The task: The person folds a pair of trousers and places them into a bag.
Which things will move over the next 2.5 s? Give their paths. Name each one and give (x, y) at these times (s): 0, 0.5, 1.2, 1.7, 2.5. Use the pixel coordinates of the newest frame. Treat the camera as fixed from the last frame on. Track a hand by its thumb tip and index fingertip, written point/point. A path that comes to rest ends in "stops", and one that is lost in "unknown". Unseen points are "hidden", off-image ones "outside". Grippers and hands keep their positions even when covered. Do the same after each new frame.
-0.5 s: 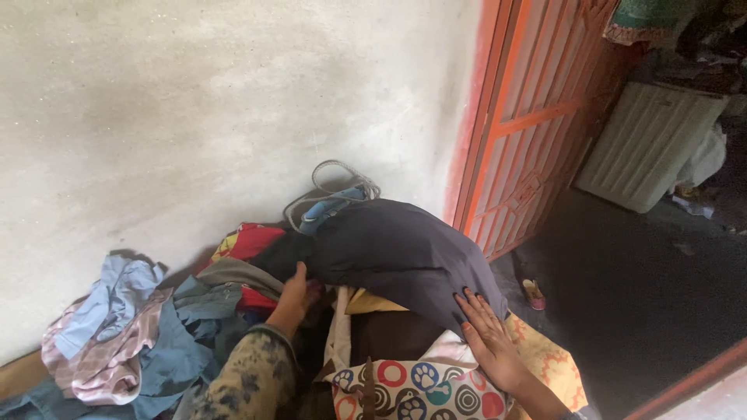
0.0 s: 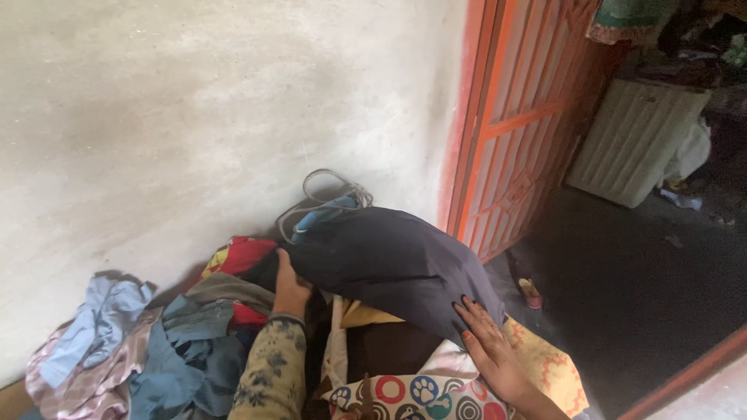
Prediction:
dark navy trousers: (397, 264) (405, 265) (436, 266) (438, 277) (430, 282)
left hand: (280, 249)/(307, 245) (309, 184)/(319, 190) (465, 351)/(482, 323) (450, 261)/(457, 231) (367, 309)/(374, 298)
right hand: (467, 336)/(459, 309) (513, 298)/(489, 284) (506, 276)/(480, 274) (462, 278)/(462, 249) (438, 215)/(436, 218)

